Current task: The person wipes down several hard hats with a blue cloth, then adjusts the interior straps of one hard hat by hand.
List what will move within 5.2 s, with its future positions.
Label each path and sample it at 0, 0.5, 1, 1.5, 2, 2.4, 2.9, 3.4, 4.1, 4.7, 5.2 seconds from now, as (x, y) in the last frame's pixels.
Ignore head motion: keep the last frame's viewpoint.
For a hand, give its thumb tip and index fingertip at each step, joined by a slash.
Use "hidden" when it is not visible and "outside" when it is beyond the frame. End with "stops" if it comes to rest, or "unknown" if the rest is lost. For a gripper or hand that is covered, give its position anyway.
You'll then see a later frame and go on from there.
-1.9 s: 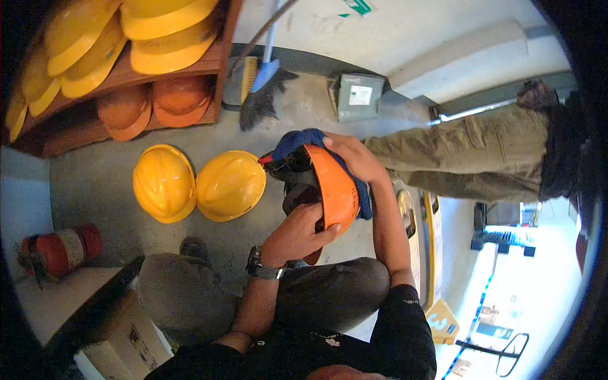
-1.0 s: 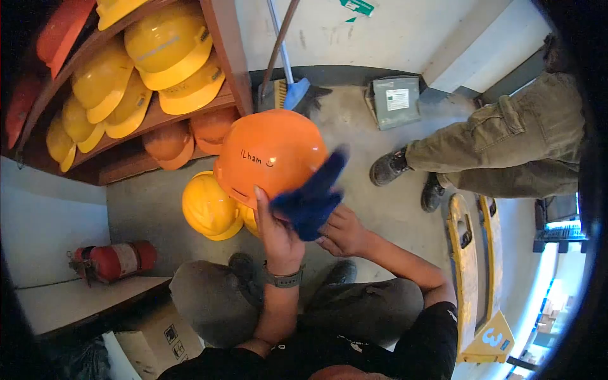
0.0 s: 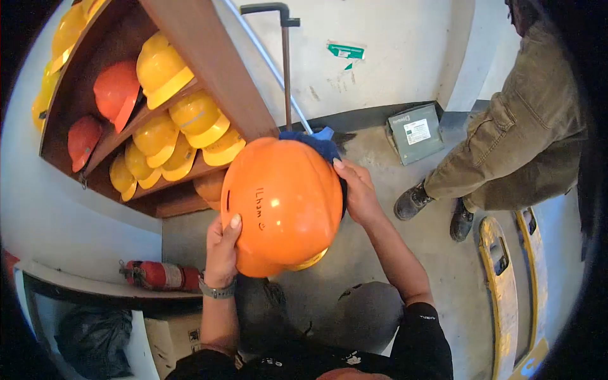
orange hard hat marked Ilham: (280, 204) (235, 183) (180, 215) (193, 225) (254, 225) (197, 237) (180, 207) (185, 202) stops
dark blue cloth: (318, 147) (295, 232) (201, 216) (273, 208) (284, 148) (324, 205) (336, 207) (342, 211) (319, 206) (338, 200) (323, 173)
left hand: (234, 217)/(246, 205) (214, 208)/(231, 198) (176, 229)/(195, 202) (164, 238)/(177, 217) (211, 215)/(232, 203) (181, 253)/(188, 240) (166, 222)/(170, 217) (169, 199)/(168, 205) (160, 200)/(161, 204) (77, 168)/(81, 172) (79, 161)/(80, 159)
right hand: (336, 162)/(317, 159) (291, 261)/(276, 243) (224, 261)/(210, 243) (281, 218)/(281, 206) (329, 170)/(319, 175) (335, 179)/(328, 184) (345, 184)/(341, 188) (352, 190)/(356, 193) (331, 185)/(331, 195) (349, 172)/(357, 176) (344, 165)/(345, 164)

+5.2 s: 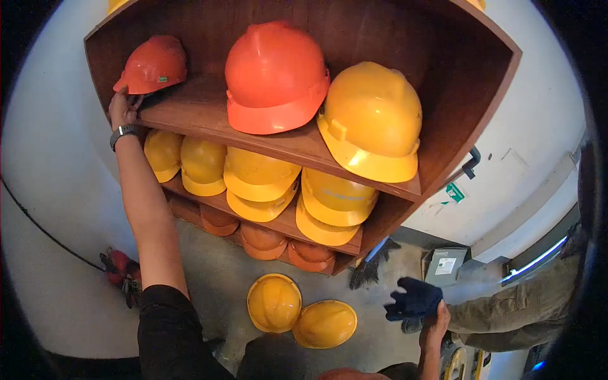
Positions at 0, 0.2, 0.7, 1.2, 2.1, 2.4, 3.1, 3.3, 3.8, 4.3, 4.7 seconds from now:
red-orange hard hat with green sticker: (154, 65) (142, 66) (146, 180) (401, 276) (395, 296) (419, 294) (443, 317) (455, 324) (449, 313) (449, 316) (445, 323)
dark blue cloth: (415, 299) (436, 288) (470, 316) (443, 265) (445, 300) (466, 281) (480, 312) (492, 331) (481, 327) stops
gray and black hard hat strap harness: hidden hidden (75, 350) (398, 313) (393, 301) (432, 299) (448, 319) (457, 328) (447, 316) (450, 314) (445, 318)
left hand: (126, 84)/(128, 82) (119, 83)/(115, 83) (186, 361)/(154, 343) (412, 359)/(425, 353) (386, 354)/(403, 345) (405, 342)/(415, 333) (434, 354)/(445, 345) (443, 360)/(454, 351) (441, 349)/(446, 336) (443, 351)/(448, 346) (450, 350)/(450, 343)
right hand: (440, 306)/(433, 299) (469, 295)/(459, 280) (475, 328)/(481, 301) (455, 275)/(436, 253) (436, 301)/(448, 285) (452, 295)/(465, 275) (471, 323)/(483, 308) (479, 332)/(492, 322) (469, 330)/(487, 320) (467, 331)/(485, 320) (468, 335)/(483, 323)

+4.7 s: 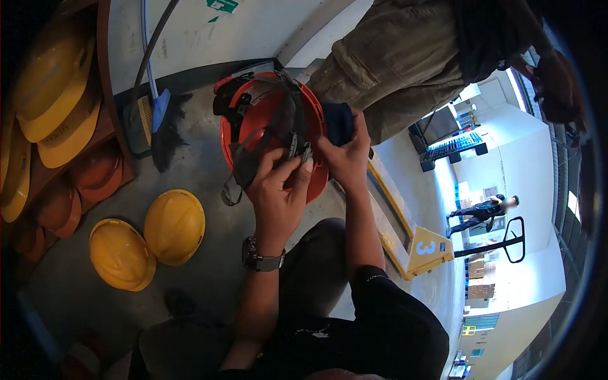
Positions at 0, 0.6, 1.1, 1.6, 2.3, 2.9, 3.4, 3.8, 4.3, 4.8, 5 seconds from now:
red-orange hard hat with green sticker: (273, 135) (284, 175) (270, 171) (254, 169) (281, 105) (254, 137) (244, 201) (253, 180) (268, 214) (267, 213) (270, 223)
dark blue cloth: (337, 123) (313, 144) (301, 178) (300, 148) (339, 123) (297, 172) (278, 228) (289, 183) (255, 215) (254, 224) (258, 242)
gray and black hard hat strap harness: (266, 128) (256, 174) (243, 175) (223, 170) (236, 148) (209, 165) (216, 212) (216, 209) (239, 205) (240, 193) (254, 194)
left hand: (311, 166)/(302, 156) (286, 171)/(291, 173) (272, 172)/(276, 174) (264, 160)/(264, 160) (259, 168)/(241, 163) (232, 173)/(242, 169) (243, 236)/(233, 228) (242, 238)/(231, 228) (239, 235)/(231, 226) (228, 212)/(234, 217) (246, 212)/(243, 214)
right hand: (322, 134)/(336, 111) (302, 137)/(312, 132) (292, 193)/(303, 182) (296, 163)/(304, 161) (325, 132)/(327, 130) (294, 154)/(292, 155) (273, 220)/(272, 224) (287, 189)/(284, 179) (248, 216)/(249, 215) (249, 222)/(251, 220) (253, 238)/(255, 239)

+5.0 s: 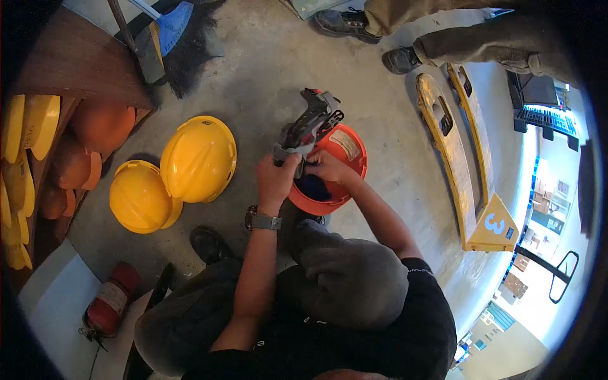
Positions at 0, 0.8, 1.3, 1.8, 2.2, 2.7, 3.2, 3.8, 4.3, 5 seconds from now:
red-orange hard hat with green sticker: (326, 168) (327, 169) (346, 171) (343, 166) (347, 163) (311, 145) (287, 137) (286, 142) (273, 141) (287, 132)
dark blue cloth: (312, 184) (318, 164) (330, 189) (340, 167) (360, 177) (360, 166) (303, 167) (308, 174) (319, 157) (325, 162)
gray and black hard hat strap harness: (307, 128) (306, 125) (326, 134) (321, 129) (355, 143) (313, 131) (298, 123) (290, 129) (279, 131) (291, 126)
left hand: (291, 154)/(289, 154) (299, 161)/(290, 175) (324, 164)/(316, 161) (321, 157)/(310, 166) (318, 170)/(299, 156) (279, 154)/(276, 143) (275, 154)/(256, 139) (261, 158)/(242, 153) (254, 158)/(239, 146) (269, 160)/(258, 156)
right hand: (305, 179)/(309, 179) (328, 160)/(325, 147) (327, 184)/(325, 178) (353, 172)/(351, 171) (366, 178)/(371, 179) (383, 153)/(378, 157) (306, 198)/(305, 186) (316, 198)/(308, 187) (314, 175)/(321, 157) (317, 187)/(314, 174)

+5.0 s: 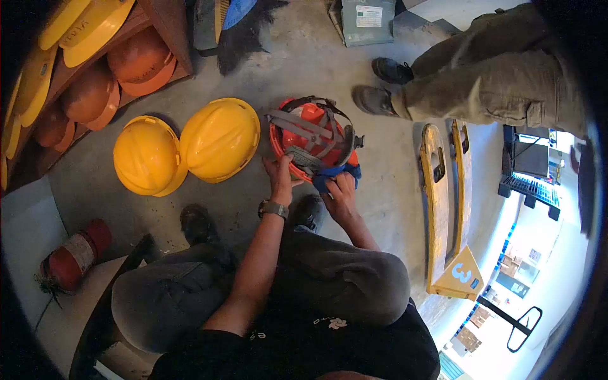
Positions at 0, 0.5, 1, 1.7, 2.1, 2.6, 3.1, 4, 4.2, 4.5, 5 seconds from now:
red-orange hard hat with green sticker: (312, 139) (319, 148) (311, 143) (332, 100) (312, 68) (292, 75) (274, 78) (294, 104) (298, 98) (302, 116) (330, 104)
dark blue cloth: (337, 175) (338, 179) (326, 177) (396, 157) (401, 136) (390, 112) (326, 193) (415, 99) (446, 111) (420, 130) (429, 103)
gray and black hard hat strap harness: (314, 135) (322, 142) (312, 142) (339, 102) (325, 76) (305, 83) (273, 88) (283, 118) (276, 106) (284, 123) (325, 116)
left hand: (288, 159)/(275, 153) (301, 166)/(300, 161) (290, 164)/(299, 160) (289, 133)/(291, 120) (280, 130)/(271, 108) (239, 126)/(243, 107) (228, 130)/(244, 93) (218, 129)/(237, 97) (217, 132)/(238, 97) (220, 136)/(227, 114) (253, 115)/(254, 103)
right hand: (323, 195)/(325, 182) (321, 194)/(326, 186) (315, 196)/(316, 189) (399, 152)/(405, 150) (417, 109)/(422, 95) (388, 111)/(392, 94) (351, 175)/(352, 160) (422, 109)/(417, 90) (463, 111)/(452, 88) (404, 155)/(414, 128) (408, 119)/(432, 96)

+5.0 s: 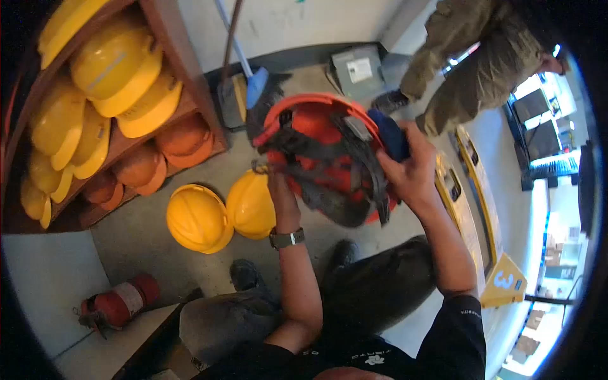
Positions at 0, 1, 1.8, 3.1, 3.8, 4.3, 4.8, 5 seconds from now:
red-orange hard hat with green sticker: (330, 157) (294, 147) (356, 174) (331, 180) (290, 167) (271, 151) (275, 163) (271, 165)
dark blue cloth: (389, 136) (343, 173) (396, 189) (366, 179) (300, 149) (302, 162) (346, 197) (337, 191)
gray and black hard hat strap harness: (328, 166) (260, 175) (339, 178) (317, 161) (247, 191) (230, 191) hidden hidden
left hand: (279, 175)/(278, 166) (287, 160)/(277, 138) (378, 224)/(379, 187) (345, 199)/(343, 170) (252, 181)/(253, 160) (252, 177)/(258, 152) (229, 211)/(231, 167) (220, 198)/(229, 160)
right hand: (378, 152)/(390, 130) (342, 203)/(340, 189) (366, 120)/(354, 116) (351, 147)/(345, 123) (321, 208)/(306, 169) (309, 235)/(297, 194) (348, 131)/(344, 107) (341, 133)/(342, 109)

